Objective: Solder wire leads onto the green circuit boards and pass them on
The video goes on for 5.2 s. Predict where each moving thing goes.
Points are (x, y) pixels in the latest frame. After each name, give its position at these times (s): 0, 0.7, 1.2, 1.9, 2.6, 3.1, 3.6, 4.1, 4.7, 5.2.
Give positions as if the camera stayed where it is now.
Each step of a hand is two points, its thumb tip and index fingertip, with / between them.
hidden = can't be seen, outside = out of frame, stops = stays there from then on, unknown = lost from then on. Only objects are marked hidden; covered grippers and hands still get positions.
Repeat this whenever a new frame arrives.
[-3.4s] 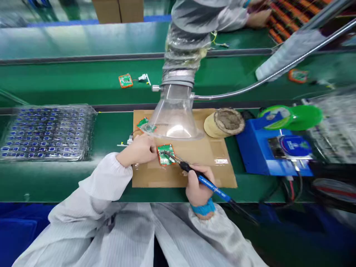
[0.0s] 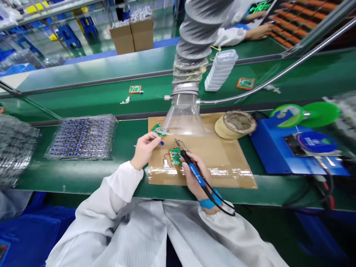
blue soldering iron: (194, 170) (200, 164) (204, 172) (208, 179) (205, 180) (207, 180) (206, 180) (221, 177) (239, 173) (240, 171)
green circuit board in orange frame: (176, 156) (178, 153) (177, 155) (176, 156) (176, 157) (176, 157) (175, 158) (175, 158) (173, 158) (146, 148)
left hand: (160, 138)/(157, 143) (178, 158)/(176, 162) (168, 154)/(167, 159) (165, 155)/(163, 159) (165, 155)/(164, 159) (165, 155)/(163, 159) (165, 155)/(164, 159) (165, 155)/(163, 159) (165, 159)/(165, 159) (146, 140)/(139, 143)
right hand: (181, 164)/(184, 154) (181, 156)/(186, 151) (188, 161)/(192, 156) (191, 170)/(192, 168) stops

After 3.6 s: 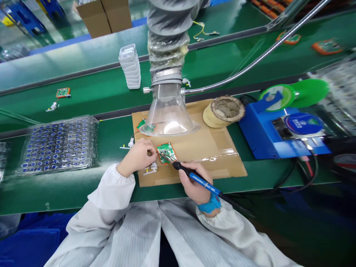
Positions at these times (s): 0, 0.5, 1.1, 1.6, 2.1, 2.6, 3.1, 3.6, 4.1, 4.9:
blue soldering iron: (197, 178) (212, 173) (230, 167) (231, 165) (229, 165) (233, 166) (207, 169) (177, 176) (175, 176) (174, 172)
green circuit board in orange frame: (166, 153) (167, 152) (169, 154) (142, 150) (119, 78) (31, 121) stops
green circuit board in orange frame: (146, 72) (146, 72) (146, 72) (146, 72) (146, 72) (131, 80) (149, 167) (151, 171) (150, 174) (156, 166)
small blue component: hidden hidden hidden hidden hidden hidden hidden (57, 171) (49, 171) (137, 157)
left hand: (154, 154)/(153, 160) (154, 154)/(153, 159) (155, 159)/(155, 160) (128, 145)/(123, 147) (117, 99)/(115, 96) (129, 101)/(128, 100) (147, 167)/(146, 170) (59, 170)/(63, 166) (56, 171)/(55, 175) (130, 164)/(130, 159)

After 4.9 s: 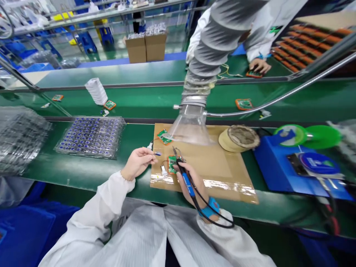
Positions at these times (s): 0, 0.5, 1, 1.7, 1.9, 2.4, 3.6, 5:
blue soldering iron: (186, 179) (193, 180) (197, 178) (209, 188) (205, 188) (201, 188) (198, 188) (244, 184)
small blue component: (158, 154) (165, 181) hidden hidden hidden hidden hidden hidden
left hand: (153, 157)/(151, 155) (174, 176)/(174, 180) (173, 172)/(173, 174) (165, 161)/(163, 165) (163, 160)/(162, 164) (163, 160)/(162, 164) (162, 159)/(161, 163) (137, 106)/(136, 100)
right hand: (177, 174)/(178, 164) (176, 174)/(183, 164) (178, 170)/(185, 164) (191, 178)/(192, 175) (188, 177)/(188, 174) (185, 176)/(186, 174) (183, 177)/(184, 174) (227, 172)/(232, 170)

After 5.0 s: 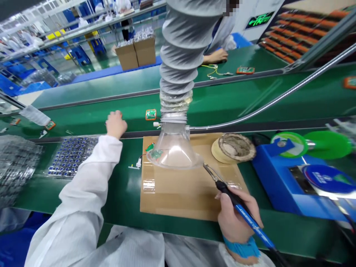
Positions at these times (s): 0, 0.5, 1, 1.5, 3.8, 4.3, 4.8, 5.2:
blue soldering iron: (240, 208) (237, 209) (217, 209) (178, 204) (179, 209) (188, 205) (182, 201) (205, 214)
green circuit board in orange frame: (151, 114) (146, 121) (160, 184) (162, 183) (153, 191) (162, 182) (166, 178) (167, 178)
small blue component: hidden hidden hidden (70, 175) hidden (153, 191) hidden hidden
left hand: (123, 122)/(123, 116) (144, 127)/(143, 128) (150, 182)/(152, 183) (73, 173)/(77, 169) (167, 208)/(166, 206) (165, 193)/(166, 196) (158, 178)/(157, 182) (158, 177)/(156, 182)
right hand: (220, 194)/(226, 189) (218, 194)/(223, 190) (197, 194)/(202, 188) (166, 198)/(170, 184) (160, 204)/(173, 192) (169, 193)/(175, 186) (170, 189)/(173, 179) (185, 201)/(186, 196)

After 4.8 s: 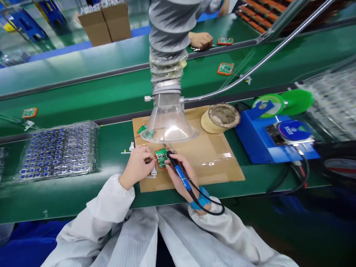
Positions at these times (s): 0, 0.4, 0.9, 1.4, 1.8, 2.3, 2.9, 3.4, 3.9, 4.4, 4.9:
blue soldering iron: (181, 174) (203, 181) (195, 181) (194, 182) (194, 181) (214, 178) (230, 175) (193, 184) (207, 181) (219, 171) (217, 171)
green circuit board in orange frame: (162, 156) (166, 159) (167, 160) (168, 160) (168, 160) (167, 160) (166, 158) (166, 157) (166, 158) (147, 159) (92, 104)
left hand: (154, 159)/(153, 163) (153, 158)/(153, 164) (153, 158)/(153, 163) (153, 159)/(153, 163) (153, 159)/(153, 163) (153, 159)/(153, 163) (153, 160)/(153, 164) (153, 160)/(152, 164) (154, 161)/(153, 164) (137, 151)/(132, 154) (123, 98)/(125, 93)
right hand: (167, 166)/(169, 157) (184, 174)/(184, 169) (179, 173)/(178, 171) (178, 174)/(178, 171) (178, 174)/(178, 171) (198, 168)/(200, 166) (216, 167)/(216, 161) (178, 176)/(178, 173) (190, 173)/(190, 169) (205, 163)/(203, 162) (203, 165)/(201, 163)

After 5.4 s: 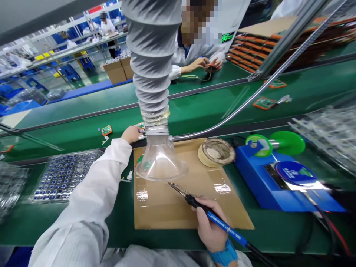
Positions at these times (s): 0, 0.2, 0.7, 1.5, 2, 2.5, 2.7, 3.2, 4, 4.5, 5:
blue soldering iron: (211, 215) (211, 217) (193, 212) (172, 209) (171, 209) (174, 206) (172, 207) (177, 208) (175, 204) stops
green circuit board in orange frame: (141, 128) (119, 156) (145, 201) (148, 199) (146, 204) (149, 201) (148, 200) (149, 203) (148, 198) (151, 196) (151, 197)
small blue component: hidden hidden hidden hidden (60, 188) (49, 194) (85, 188) hidden hidden hidden hidden
left hand: (138, 134)/(136, 137) (122, 154)/(116, 160) (141, 204)/(148, 203) (63, 190)/(66, 186) (64, 189)/(65, 191) (57, 188)/(58, 190) (77, 190)/(77, 192) (154, 202)/(152, 194) (154, 200)/(155, 206) (158, 203)/(159, 207) (157, 202)/(158, 205)
right hand: (196, 205)/(194, 202) (196, 208)/(194, 204) (177, 205)/(180, 194) (161, 208)/(163, 191) (160, 207)/(161, 191) (162, 204)/(163, 190) (161, 204)/(161, 191) (163, 203)/(164, 190) (157, 199)/(162, 191) (159, 199)/(164, 190) (159, 199)/(165, 191)

